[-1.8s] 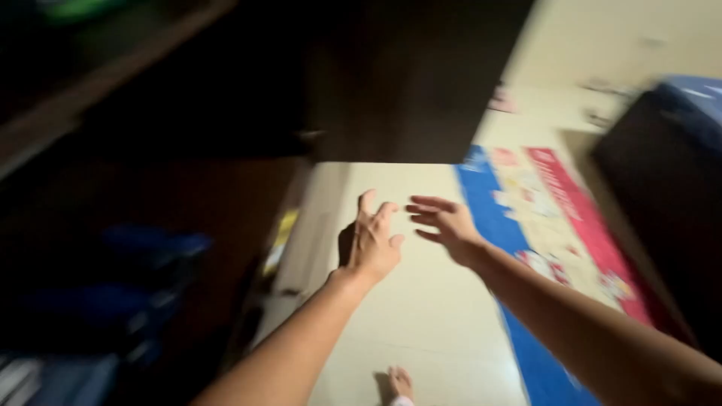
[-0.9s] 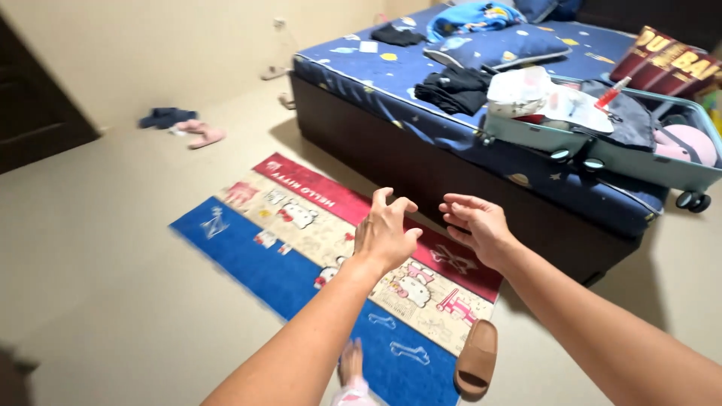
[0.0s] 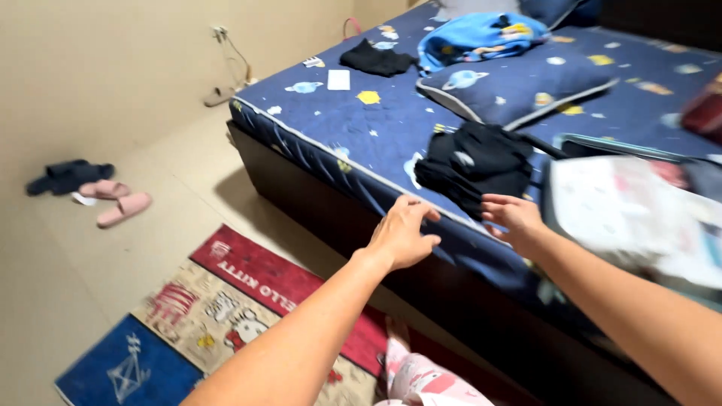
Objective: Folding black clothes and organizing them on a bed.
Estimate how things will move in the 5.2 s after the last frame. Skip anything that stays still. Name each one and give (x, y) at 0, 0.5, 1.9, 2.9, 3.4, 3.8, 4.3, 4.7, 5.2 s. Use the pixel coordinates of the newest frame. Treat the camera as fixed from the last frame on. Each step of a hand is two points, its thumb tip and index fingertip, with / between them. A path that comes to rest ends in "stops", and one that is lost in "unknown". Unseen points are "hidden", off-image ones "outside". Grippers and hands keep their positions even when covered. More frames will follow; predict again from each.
black drawstring shorts: (478, 160) (480, 169) (367, 69) (368, 71) (366, 77) (355, 72) (361, 81) (341, 89) (353, 80)
left hand: (437, 243)/(434, 219) (428, 165)/(427, 158) outside/(384, 17) outside (329, 28)/(322, 8) (391, 20)/(398, 28) (398, 1)/(403, 19) (383, 18)/(394, 21) (369, 8)/(366, 19)
right hand: (488, 204)/(483, 197) (463, 187)/(484, 174) (366, 23)/(372, 3) (470, 35)/(467, 29) (449, 32)/(458, 36) (380, 0)/outside (415, 44)/(411, 45) (363, 96)/(361, 95) (393, 49)/(386, 53)

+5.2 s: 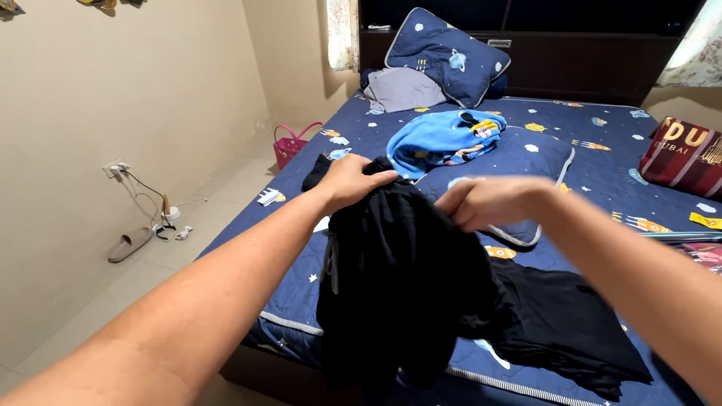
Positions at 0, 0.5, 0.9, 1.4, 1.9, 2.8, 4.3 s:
black drawstring shorts: (397, 271) (426, 240) (395, 275) (387, 237) (405, 284) (453, 306) (345, 232)
left hand: (398, 178)/(383, 181) (405, 245)/(390, 239) (402, 169)/(405, 179) (425, 174)/(376, 147) (399, 190)/(382, 207) (460, 249)/(474, 248) (295, 176)/(299, 155)
right hand: (451, 227)/(427, 222) (473, 106)/(470, 109) (413, 182)/(404, 179) (390, 256)/(391, 277) (473, 220)/(465, 218) (436, 263)/(428, 267) (422, 186)/(420, 175)

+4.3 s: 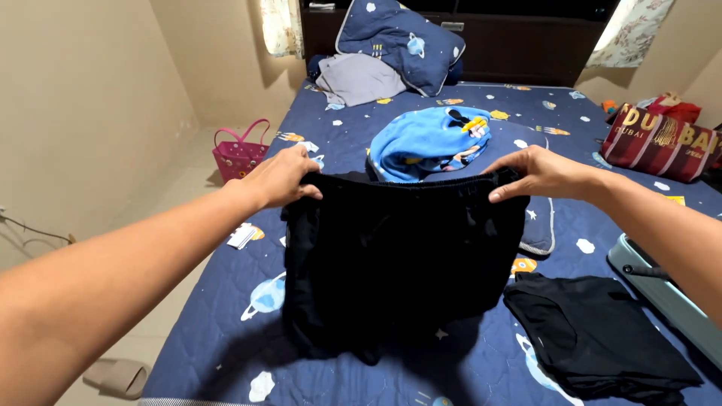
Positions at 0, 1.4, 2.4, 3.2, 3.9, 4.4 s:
black drawstring shorts: (400, 259) (484, 224) (407, 233) (411, 228) (400, 325) (399, 323)
left hand: (320, 198)/(318, 169) (561, 201)/(579, 185) (408, 147)/(412, 146) (386, 246)/(380, 230) (373, 312)/(347, 303) (372, 327)/(336, 329)
right hand: (492, 193)/(480, 178) (468, 131)/(479, 83) (500, 167)/(477, 178) (481, 240)/(461, 219) (432, 293)/(435, 291) (426, 300)/(447, 268)

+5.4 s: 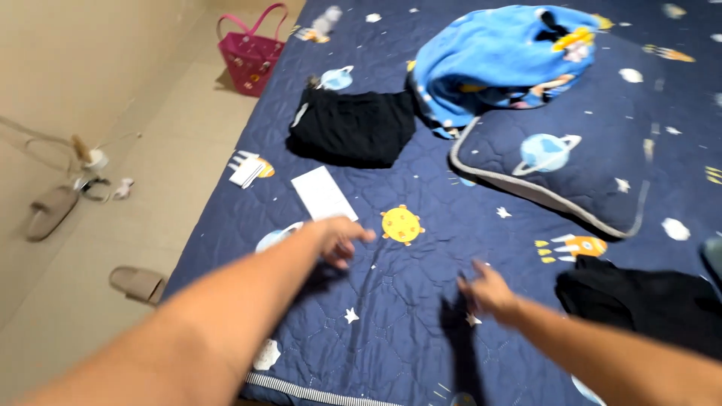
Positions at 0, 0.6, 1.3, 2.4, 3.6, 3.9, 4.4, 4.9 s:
black T-shirt: (643, 302) (643, 302) (618, 321) (475, 382) (404, 309) (396, 298) (398, 304) (427, 269)
left hand: (374, 239)/(358, 239) (560, 329)/(546, 327) (610, 331)/(598, 341) (490, 368)/(526, 385) (300, 357)/(298, 326) (306, 332)/(289, 306) (298, 346)/(283, 319) (251, 183)/(244, 169)
right hand: (458, 283)/(472, 262) outside/(688, 405) (715, 326)/(709, 320) outside (544, 404)/(551, 384) (526, 375)/(547, 361) (541, 368)/(544, 365) (715, 263)/(706, 250)

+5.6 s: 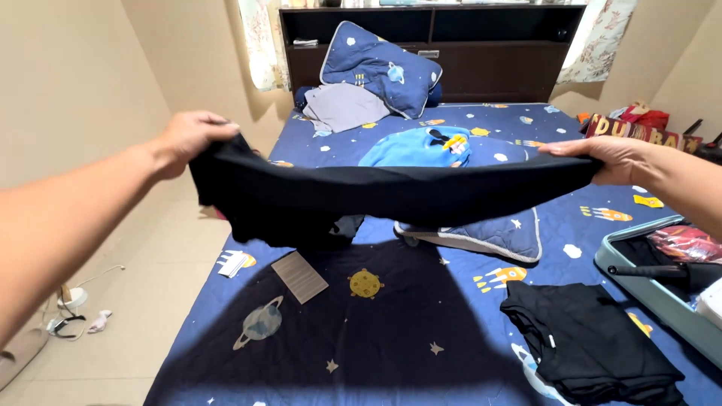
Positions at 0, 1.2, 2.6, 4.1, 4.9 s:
black T-shirt: (384, 194) (390, 232) (369, 246) (361, 306) (350, 179)
left hand: (226, 131)/(233, 125) (230, 148)/(225, 147) (224, 262)/(219, 259) (238, 344)/(232, 353) (219, 172)/(200, 173)
right hand: (551, 147)/(539, 152) (584, 111)/(573, 104) (535, 273)/(529, 260) (479, 309)/(480, 318) (483, 169)/(477, 174)

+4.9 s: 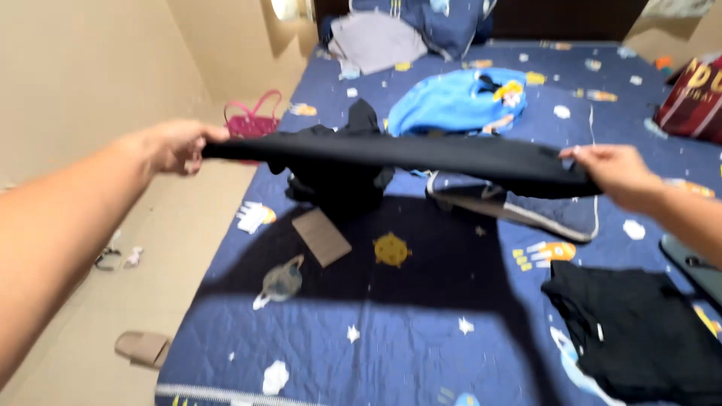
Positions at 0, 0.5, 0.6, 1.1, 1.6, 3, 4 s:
black T-shirt: (389, 155) (398, 294) (398, 304) (391, 315) (399, 299) (397, 310) (408, 309)
left hand: (225, 135)/(202, 137) (236, 329)/(234, 319) (233, 345)/(234, 331) (217, 360)/(224, 355) (299, 337)/(299, 322) (297, 262)/(284, 269) (317, 210)/(317, 213)
right hand: (575, 150)/(561, 156) (557, 368)/(547, 335) (567, 388)/(554, 350) outside/(541, 365) (360, 293)/(372, 274) (447, 288)/(449, 256) (537, 281)/(540, 276)

